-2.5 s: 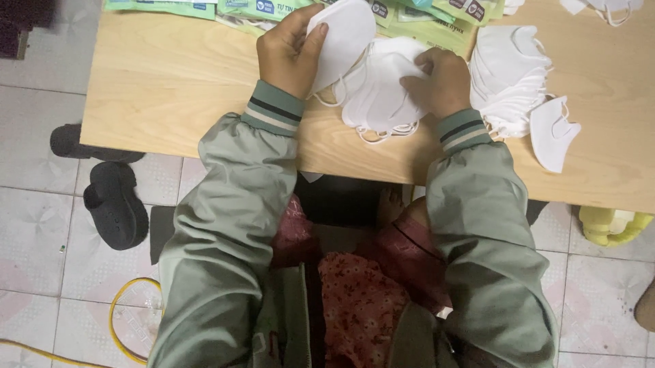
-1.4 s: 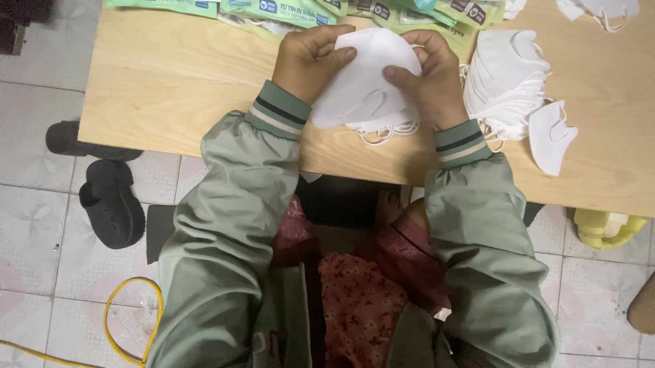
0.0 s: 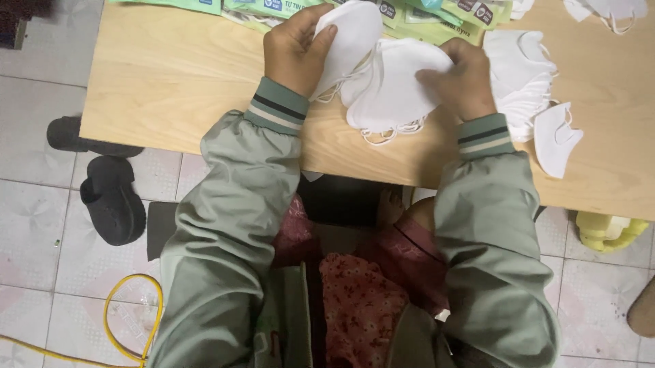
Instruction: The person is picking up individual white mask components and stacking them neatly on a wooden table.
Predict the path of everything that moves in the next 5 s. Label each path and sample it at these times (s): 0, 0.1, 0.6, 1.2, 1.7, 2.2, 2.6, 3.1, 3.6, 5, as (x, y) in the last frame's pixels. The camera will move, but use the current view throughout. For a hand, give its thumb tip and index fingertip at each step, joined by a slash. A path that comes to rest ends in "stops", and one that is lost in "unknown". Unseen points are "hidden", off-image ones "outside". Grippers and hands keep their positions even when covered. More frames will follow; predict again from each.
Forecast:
stack of white masks: (346, 45) (346, 45) (360, 71) (364, 66) (347, 43) (346, 47) (358, 75) (361, 81) (372, 85) (366, 78)
white folded mask: (399, 84) (405, 86) (373, 77) (367, 68) hidden hidden hidden hidden hidden hidden
white folded mask: hidden hidden hidden hidden (392, 85) (401, 93) (365, 79) (363, 83) (374, 87) (368, 86)
left hand: (332, 28)/(332, 9) (334, 27)/(335, 8) (358, 49)/(357, 28) (346, 38)/(346, 17) (329, 22)/(324, 7) (331, 26)/(329, 5) (352, 47)/(347, 8) (359, 57)/(355, 7) (366, 76)/(383, 68) (368, 66)/(363, 57)
right hand: (422, 74)/(436, 66) (420, 75)/(437, 66) (393, 69)/(405, 57) (400, 54)/(409, 49) (408, 83)/(417, 64) (422, 87)/(434, 66) (386, 74)/(402, 53) (372, 79)/(384, 50) (383, 65)/(391, 57) (384, 75)/(391, 67)

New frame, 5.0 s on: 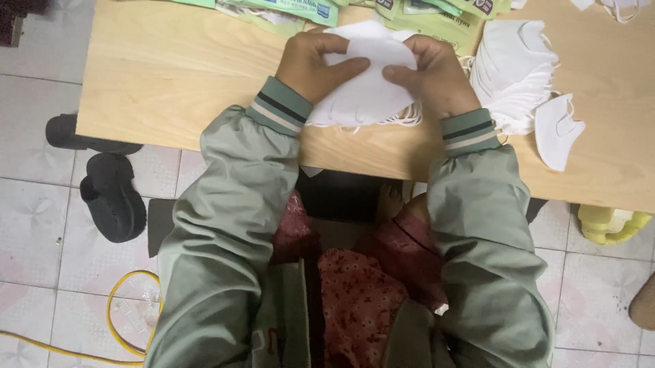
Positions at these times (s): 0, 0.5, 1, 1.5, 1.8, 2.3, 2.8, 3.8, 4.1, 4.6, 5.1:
stack of white masks: (363, 74) (342, 53) (341, 53) (339, 54) (340, 59) (355, 70) (355, 63) (347, 39) (331, 40) (337, 42) (334, 45)
white folded mask: hidden (400, 69) (403, 67) (417, 61) (411, 70) (367, 73) (359, 63) hidden hidden hidden hidden
white folded mask: hidden hidden hidden hidden hidden hidden hidden (411, 65) (411, 65) (399, 71) (406, 68)
left hand: (365, 61)/(360, 51) (331, 29)/(307, 51) (328, 29)/(304, 50) (328, 30)/(316, 51) (337, 36)/(308, 56) (351, 46)/(349, 59) (342, 31)/(332, 58) outside/(293, 37) outside/(283, 34) (317, 10)/(325, 17) (315, 18)/(321, 18)
right hand: (382, 70)/(390, 62) (413, 53)/(425, 43) (409, 75)/(438, 37) (449, 41)/(454, 31) (444, 49)/(454, 37) (397, 53)/(402, 50) (380, 66)/(388, 45) (373, 99)/(354, 74) (405, 65)/(415, 52) (405, 78)/(435, 45) (437, 59)/(448, 46)

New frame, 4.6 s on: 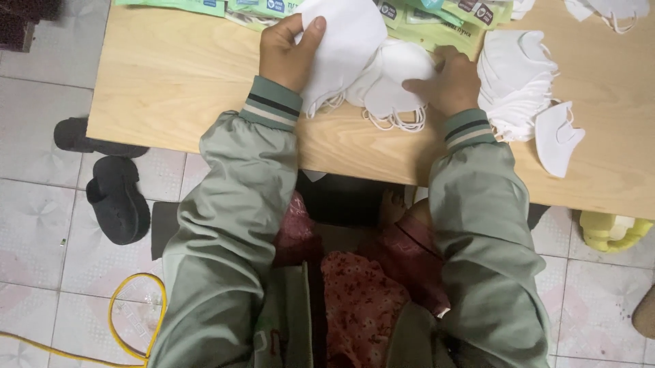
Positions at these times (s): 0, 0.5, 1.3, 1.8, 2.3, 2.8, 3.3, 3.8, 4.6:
stack of white masks: (340, 49) (337, 52) (343, 71) (345, 67) (333, 59) (329, 61) (326, 61) (330, 64) (329, 45)
white folded mask: (399, 77) (406, 73) (322, 80) (314, 71) (317, 61) (317, 60) (314, 71) (320, 85) hidden
left hand: (321, 18)/(329, 25) (318, 26)/(325, 27) (338, 42)/(336, 58) (335, 40)/(315, 58) (339, 35)/(316, 56) (335, 31)/(301, 54) (347, 40)/(350, 49) (360, 47)/(354, 19) (308, 22)/(317, 8)
right hand: (406, 84)/(435, 53) (437, 66)/(448, 54) (380, 79)/(392, 48) (371, 71)/(391, 42) (405, 46)/(412, 36) (428, 41)/(435, 38) (399, 50)/(405, 53) (367, 80)/(373, 66) (409, 80)/(435, 49)

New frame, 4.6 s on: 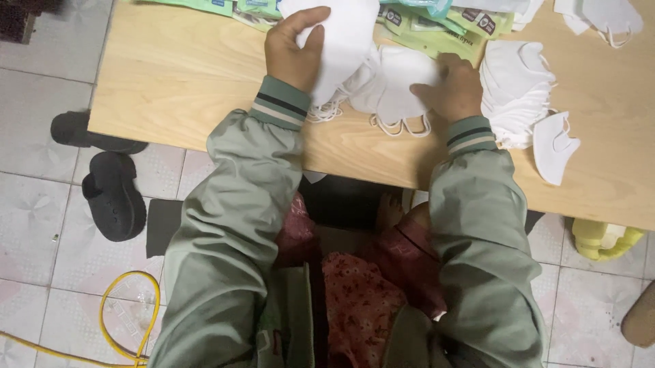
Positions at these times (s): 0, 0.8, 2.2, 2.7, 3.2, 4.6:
stack of white masks: (338, 49) (340, 46) (348, 51) (348, 51) (348, 51) (353, 55)
white folded mask: (407, 84) (431, 72) (356, 49) hidden hidden hidden
white folded mask: hidden (381, 84) (407, 81) (419, 81) (418, 81) (419, 88)
left hand: (319, 26)/(328, 12) (331, 28)/(339, 22) (342, 32)/(349, 31) (342, 32)/(349, 30) (344, 34)/(351, 32) (360, 42)/(361, 47)
right hand: (413, 87)/(440, 57) (457, 59)/(473, 54) (413, 86)/(435, 62) (456, 84)/(451, 73) (434, 85)/(446, 71) (443, 67)/(445, 50)

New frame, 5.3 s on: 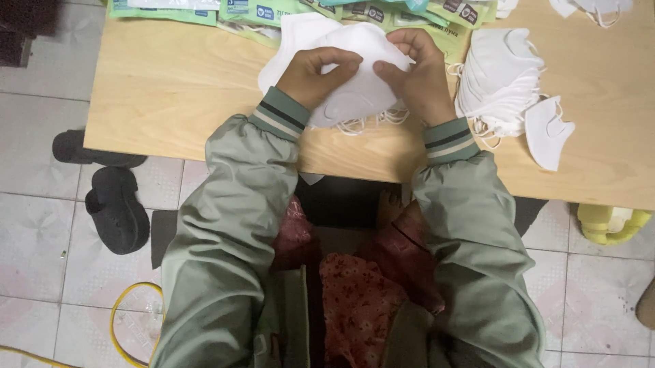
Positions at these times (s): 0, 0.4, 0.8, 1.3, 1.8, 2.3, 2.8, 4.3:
white folded mask: hidden (399, 74) (400, 74) (412, 70) (387, 83) (376, 79) (406, 68) (376, 80)
left hand: (356, 63)/(360, 60) (323, 32)/(326, 30) (327, 36)/(331, 31) (326, 38)/(329, 33) (349, 52)/(351, 51) (348, 53)/(355, 55) (341, 40)/(357, 65) (341, 49)/(340, 68)
right hand: (375, 63)/(388, 41) (415, 73)/(431, 51) (412, 82)/(440, 54) (450, 44)/(454, 29) (416, 51)/(422, 42) (402, 50)/(408, 45) (456, 27)/(463, 22) (423, 46)/(424, 39)

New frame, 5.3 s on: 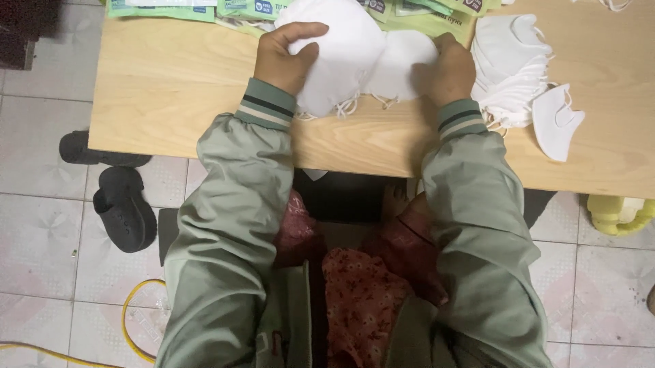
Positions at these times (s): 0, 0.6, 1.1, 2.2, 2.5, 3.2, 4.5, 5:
stack of white masks: (336, 53) (328, 58) (336, 63) (327, 66) (322, 65) (294, 59) (200, 1) (302, 16)
white folded mask: (401, 65) (393, 78) (342, 66) hidden hidden hidden hidden hidden
white folded mask: hidden hidden (395, 66) (396, 63) (390, 65) (367, 68) hidden hidden
loose pile of white masks: hidden hidden hidden hidden hidden hidden (312, 52) (399, 55)
left hand: (314, 45)/(325, 29) (342, 36)/(338, 41) (323, 37)/(315, 52) (315, 45)/(291, 58) (309, 44)/(288, 60) (266, 18)/(258, 40) outside (270, 6)/outside
right hand: (424, 67)/(431, 48) (423, 52)/(427, 50) (416, 52)/(423, 44) (420, 75)/(412, 68) (420, 75)/(419, 66) (394, 36)/(395, 9) (240, 84)/(254, 39) (350, 94)/(347, 66)

